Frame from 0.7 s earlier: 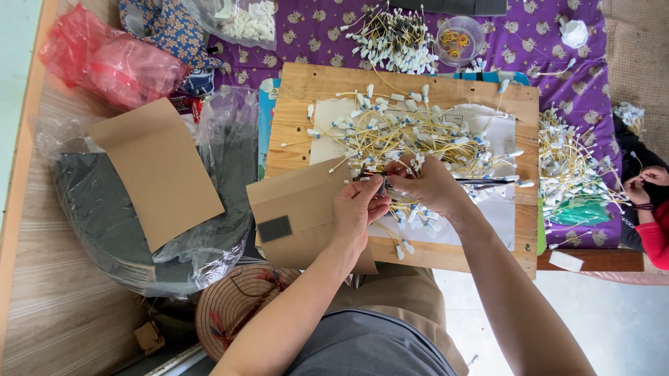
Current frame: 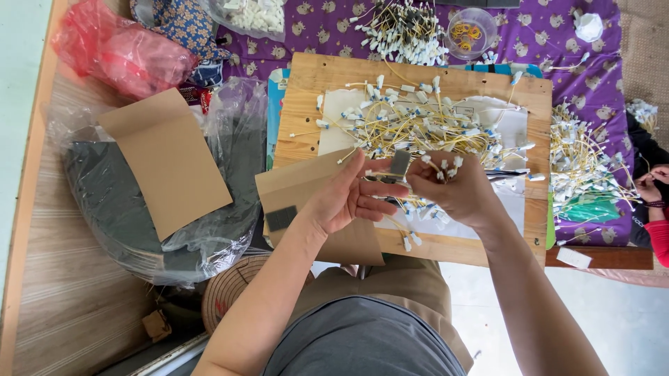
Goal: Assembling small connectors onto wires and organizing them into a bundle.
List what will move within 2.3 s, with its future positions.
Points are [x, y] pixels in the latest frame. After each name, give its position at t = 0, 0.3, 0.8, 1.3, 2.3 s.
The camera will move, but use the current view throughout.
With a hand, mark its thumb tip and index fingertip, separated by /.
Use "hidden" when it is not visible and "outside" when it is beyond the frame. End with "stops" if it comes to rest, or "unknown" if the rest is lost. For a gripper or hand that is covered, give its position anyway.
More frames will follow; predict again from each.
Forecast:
dark gray foam square: [400, 163] [398, 191] [401, 183] [403, 188] hidden
bundle of yellow wires with white connectors: [440, 175] [438, 182] [447, 197] [443, 193] [465, 216]
single yellow wire with white connector: [389, 174] [389, 178] [388, 186] [391, 188] [415, 190]
left hand: [354, 148]/[391, 161] [389, 185]/[395, 175] [368, 150]/[394, 160] [404, 204]/[406, 146] [397, 190]/[405, 182]
right hand: [406, 181]/[412, 184] [406, 186]/[415, 194] [408, 195]/[415, 199] [412, 194]/[415, 197] [446, 195]/[430, 194]

